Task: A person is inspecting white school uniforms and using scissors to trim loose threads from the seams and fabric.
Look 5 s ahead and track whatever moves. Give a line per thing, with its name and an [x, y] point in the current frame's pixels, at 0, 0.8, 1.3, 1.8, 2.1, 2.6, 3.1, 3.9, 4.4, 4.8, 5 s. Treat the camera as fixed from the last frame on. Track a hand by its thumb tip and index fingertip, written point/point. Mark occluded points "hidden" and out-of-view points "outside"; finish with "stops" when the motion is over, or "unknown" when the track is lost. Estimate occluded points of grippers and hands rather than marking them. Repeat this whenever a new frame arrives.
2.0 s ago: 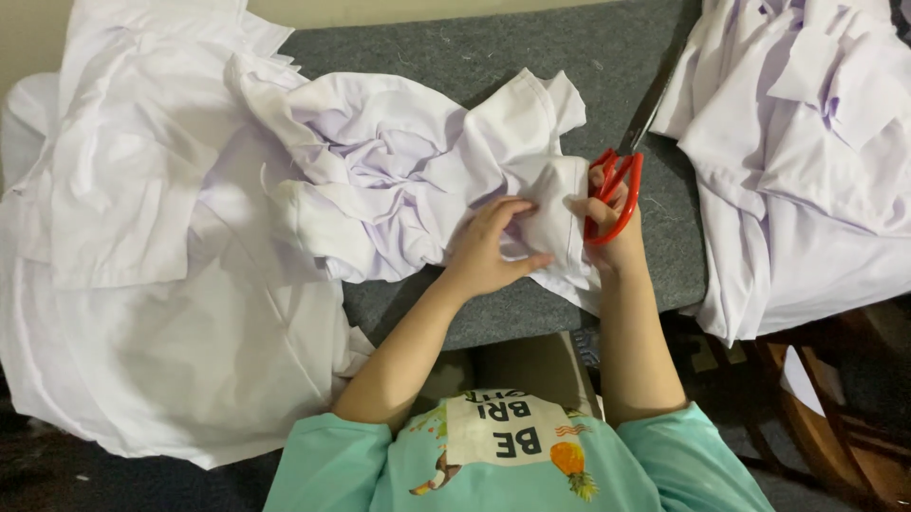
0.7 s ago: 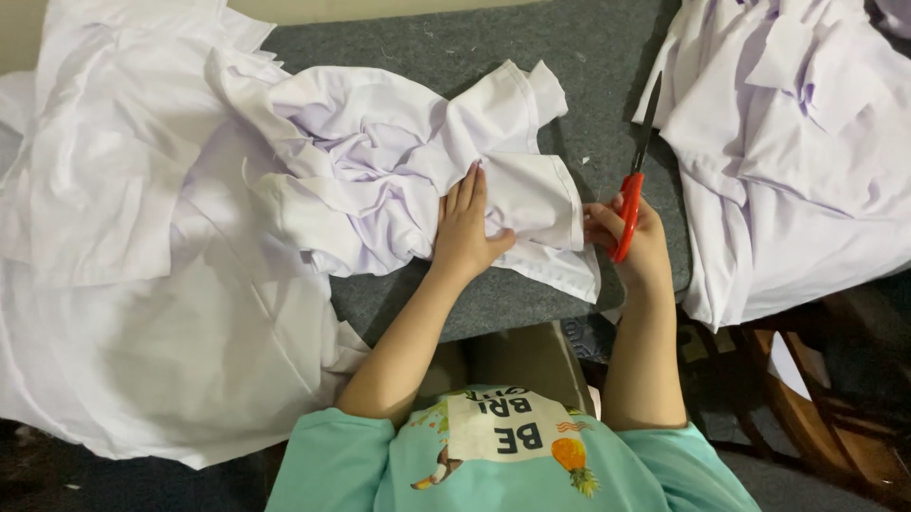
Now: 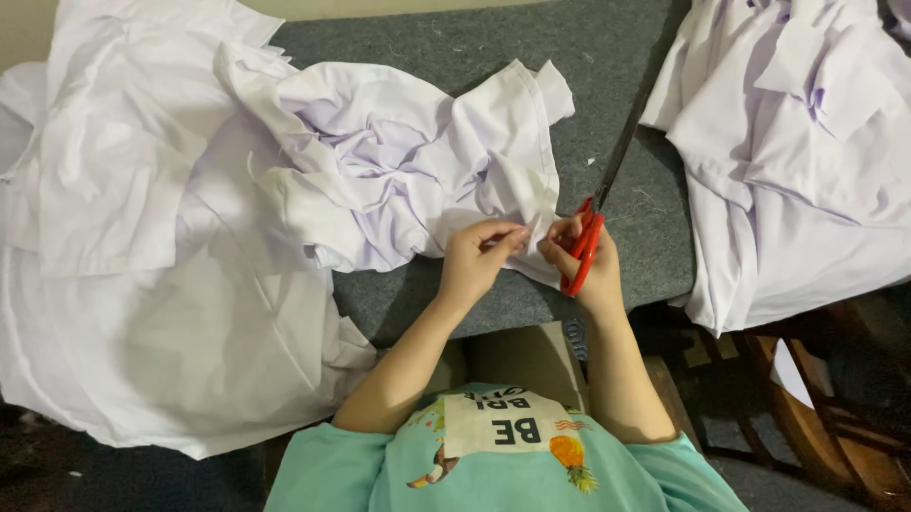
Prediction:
red-handled scissors: [598, 208] [644, 197] [631, 200] [646, 204] stops
crumpled white uniform shirt: [406, 168] [413, 167] [413, 168] [413, 172] [411, 172] [418, 169] stops
left hand: [525, 233]/[525, 224] [528, 212]/[525, 205] [516, 192]/[517, 188] [607, 192]/[608, 186] [586, 188]/[607, 157] [567, 285]/[570, 243] [535, 289]/[537, 284] [505, 323]/[509, 257] [559, 278]/[554, 227] [563, 286]/[548, 223] [562, 285]/[549, 228]
right hand: [537, 246]/[575, 234] [586, 231]/[614, 225] [610, 228]/[637, 219] [634, 193]/[635, 180] [600, 160]/[598, 155] [605, 122]/[611, 145] [579, 241]/[582, 232] [587, 235]/[610, 184] [564, 258]/[573, 235] [574, 238]/[575, 234] [585, 236]/[587, 230]

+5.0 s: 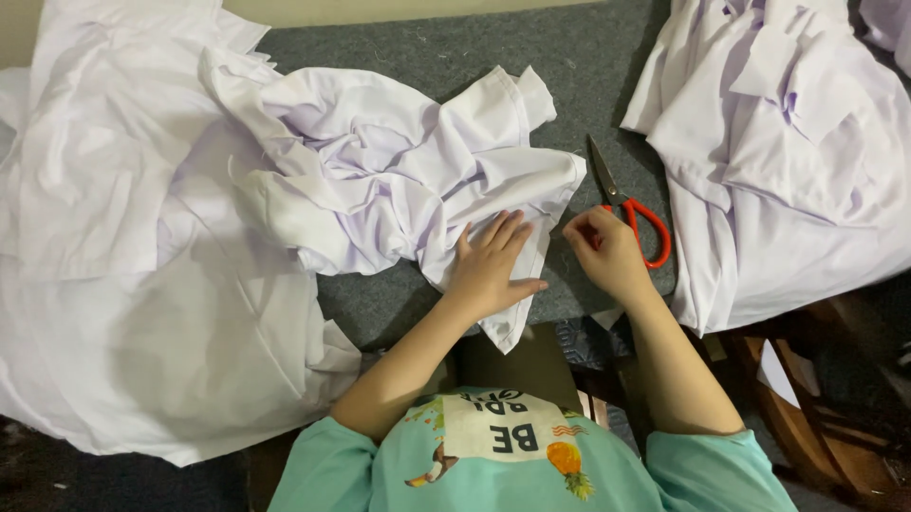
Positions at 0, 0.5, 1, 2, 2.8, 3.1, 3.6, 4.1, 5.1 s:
red-handled scissors: [618, 203] [617, 202] [626, 206] [565, 315] [558, 302] [553, 299] [552, 301] [619, 263] [625, 221]
left hand: [543, 286]/[530, 229] [556, 236]/[556, 229] [533, 233]/[531, 225] [532, 232]/[531, 229] [536, 234]/[535, 230] [535, 233]/[535, 230] [536, 232]/[534, 228] [550, 229]/[548, 225] [523, 213]/[521, 168]
right hand: [565, 237]/[567, 231] [605, 220]/[609, 217] [618, 238]/[640, 223] [602, 315]/[541, 356] [588, 302]/[534, 342] [577, 299]/[536, 344] [568, 299]/[542, 350] [602, 282]/[608, 307] [611, 258]/[612, 259]

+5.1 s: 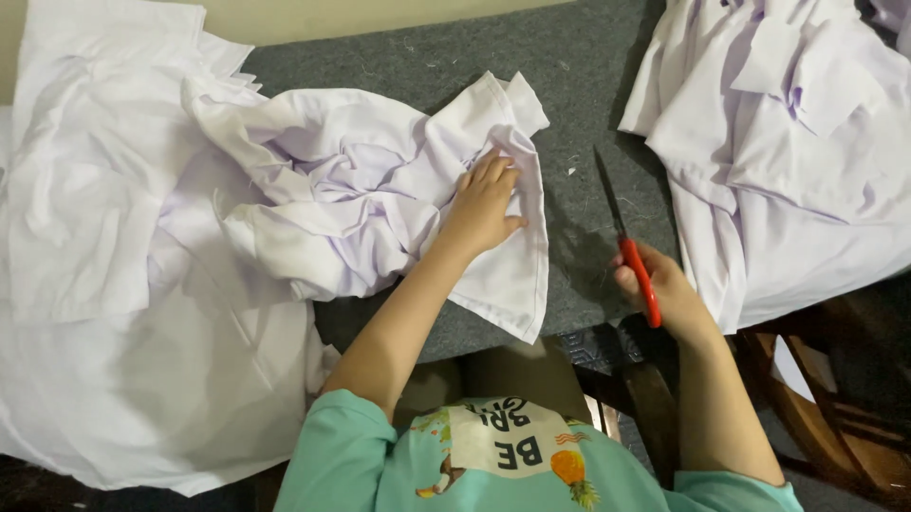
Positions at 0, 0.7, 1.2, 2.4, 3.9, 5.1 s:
red-handled scissors: [625, 239] [592, 224] [629, 219] [645, 236] [585, 249] [649, 214]
left hand: [521, 225]/[517, 179] [512, 204]/[519, 187] [522, 189]/[522, 186] [544, 195]/[548, 186] [543, 188]/[542, 185] [614, 273]/[610, 272]
right hand: [614, 271]/[615, 270] [585, 246]/[596, 269] [616, 254]/[617, 241] [633, 273]/[674, 242] [603, 231]/[583, 300] [636, 244]/[671, 237]

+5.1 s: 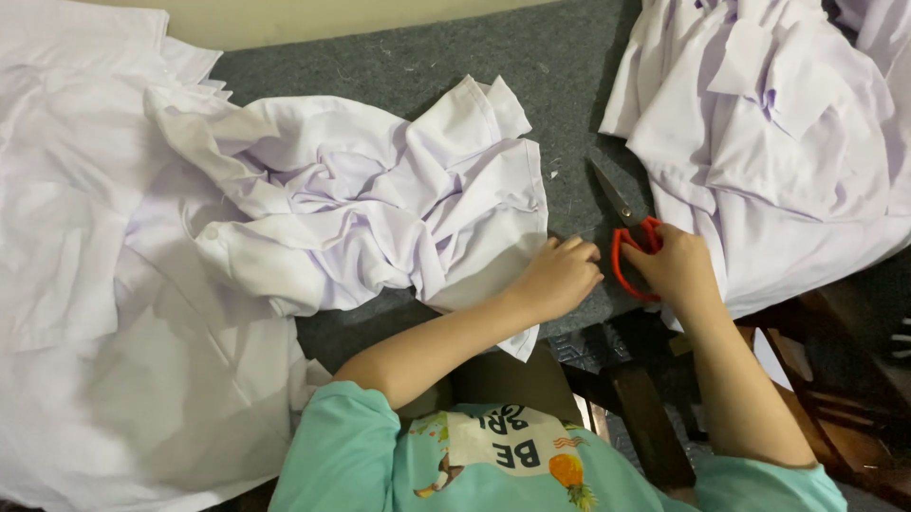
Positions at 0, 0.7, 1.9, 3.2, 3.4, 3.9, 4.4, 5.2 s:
red-handled scissors: [629, 222] [612, 247] [612, 247] [612, 247] [627, 223] [623, 219] [643, 247] [395, 318]
crumpled white uniform shirt: [370, 206] [369, 206] [427, 239] [432, 243] [441, 240] [441, 241] [444, 239] [446, 234]
left hand: [597, 281]/[593, 279] [271, 286]/[169, 266] [301, 277]/[232, 256] [326, 251]/[314, 234] [325, 247]/[324, 245] [311, 251]/[314, 252] stops
right hand: [617, 250]/[651, 241] [496, 357]/[491, 304] [463, 289]/[440, 278] [574, 196]/[572, 203] [650, 234]/[662, 229] [616, 239]/[646, 231] [674, 314]/[622, 251] [430, 304]/[420, 339]

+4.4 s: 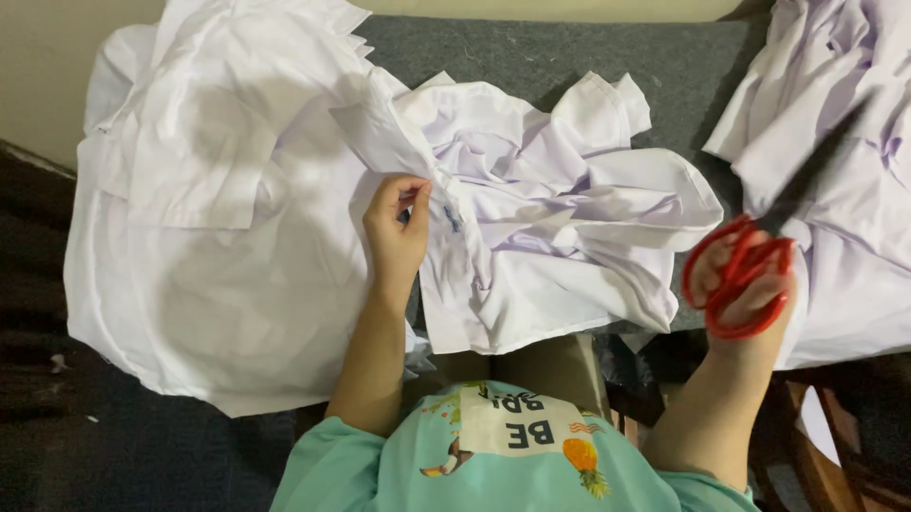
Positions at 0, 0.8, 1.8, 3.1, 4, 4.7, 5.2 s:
red-handled scissors: [769, 228] [497, 257] [496, 254] [732, 232] [724, 221] stops
crumpled white uniform shirt: [527, 213] [528, 210] [529, 210] [526, 219] [532, 217] [536, 204] [547, 221]
left hand: [425, 187]/[426, 185] [423, 186]/[419, 184] [422, 186]/[420, 185] [444, 23]/[444, 10] [481, 275]/[493, 274] [384, 207]/[374, 187] [404, 192]/[385, 199]
right hand: [788, 296]/[726, 242] [527, 254]/[500, 291] [504, 252]/[503, 294] [712, 246]/[738, 266] [527, 195]/[494, 169] [696, 113]/[696, 114] [718, 170]/[736, 197]

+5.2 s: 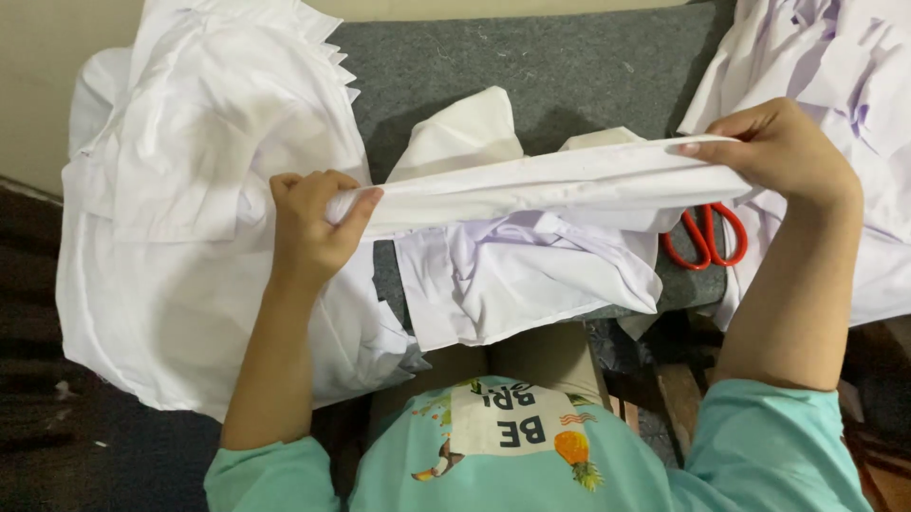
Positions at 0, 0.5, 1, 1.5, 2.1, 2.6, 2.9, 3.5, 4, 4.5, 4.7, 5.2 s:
red-handled scissors: [697, 202] [697, 202] [697, 202] [697, 202] [697, 202] [693, 199] [693, 209] [772, 256] [755, 329] [535, 292] [515, 292] [522, 261]
left hand: [377, 195]/[359, 203] [390, 176]/[369, 162] [482, 214]/[473, 199] [473, 227]/[475, 188] [461, 256]/[440, 191] [461, 217]/[458, 208] [455, 215]/[451, 214] [451, 218]/[450, 210] [446, 213]/[443, 212] [445, 207]/[441, 199] [447, 197]/[450, 192] [443, 122]/[448, 121]
right hand: [683, 151]/[703, 176] [610, 159]/[629, 149] [692, 207]/[698, 216] [554, 230]/[546, 230] [531, 203]/[536, 168] [687, 235]/[720, 230] [681, 247]/[710, 241] [750, 269]/[753, 279] [730, 352]/[761, 367] [584, 298]/[516, 332] [559, 280]/[504, 336] [561, 260]/[525, 313]

